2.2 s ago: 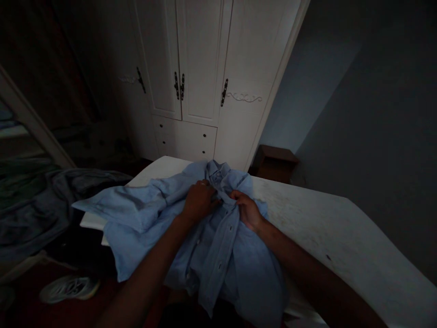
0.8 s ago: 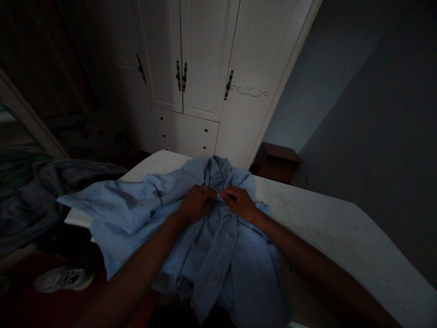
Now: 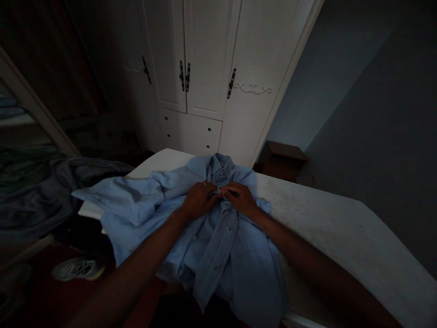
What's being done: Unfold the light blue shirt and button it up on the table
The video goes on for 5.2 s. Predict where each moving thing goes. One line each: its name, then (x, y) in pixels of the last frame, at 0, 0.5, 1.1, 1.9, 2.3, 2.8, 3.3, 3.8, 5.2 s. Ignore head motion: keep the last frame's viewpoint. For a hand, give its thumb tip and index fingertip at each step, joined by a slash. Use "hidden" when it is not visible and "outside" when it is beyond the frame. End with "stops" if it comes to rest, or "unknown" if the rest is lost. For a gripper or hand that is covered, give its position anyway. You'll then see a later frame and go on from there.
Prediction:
left hand: (221, 194)/(218, 195) (220, 195)/(219, 195) (219, 194)/(219, 192) (219, 192)/(219, 193) (218, 192)/(218, 187) (218, 191)/(220, 187) (219, 191)/(218, 190) (216, 190)/(215, 188) (217, 193)/(220, 186)
right hand: (220, 191)/(219, 196) (223, 190)/(220, 194) (219, 192)/(213, 190) (220, 189)/(217, 189) (221, 190)/(217, 189) (222, 190)/(220, 189) (219, 190)/(217, 189) (218, 194)/(216, 190) (236, 198)/(229, 194)

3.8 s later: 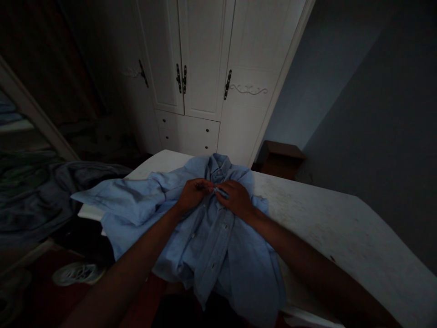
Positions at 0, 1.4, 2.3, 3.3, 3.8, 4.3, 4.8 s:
right hand: (216, 193)/(214, 189) (233, 196)/(225, 192) (218, 188)/(213, 185) (219, 185)/(218, 189) (218, 186)/(217, 189) (218, 187)/(218, 189) (236, 193)/(235, 194)

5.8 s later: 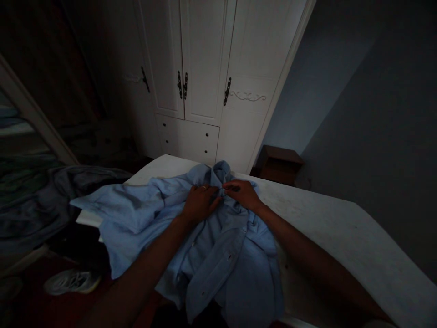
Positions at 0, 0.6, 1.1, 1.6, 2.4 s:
left hand: (220, 198)/(218, 190) (222, 191)/(218, 189) stops

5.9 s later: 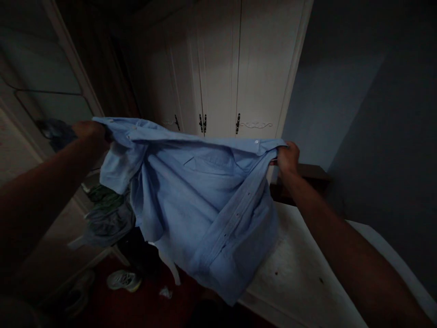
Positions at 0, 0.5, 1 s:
light blue button-up shirt: (198, 202) (155, 144) hidden
right hand: (278, 146)/(277, 146) (233, 161)/(233, 159) (220, 224)/(219, 213)

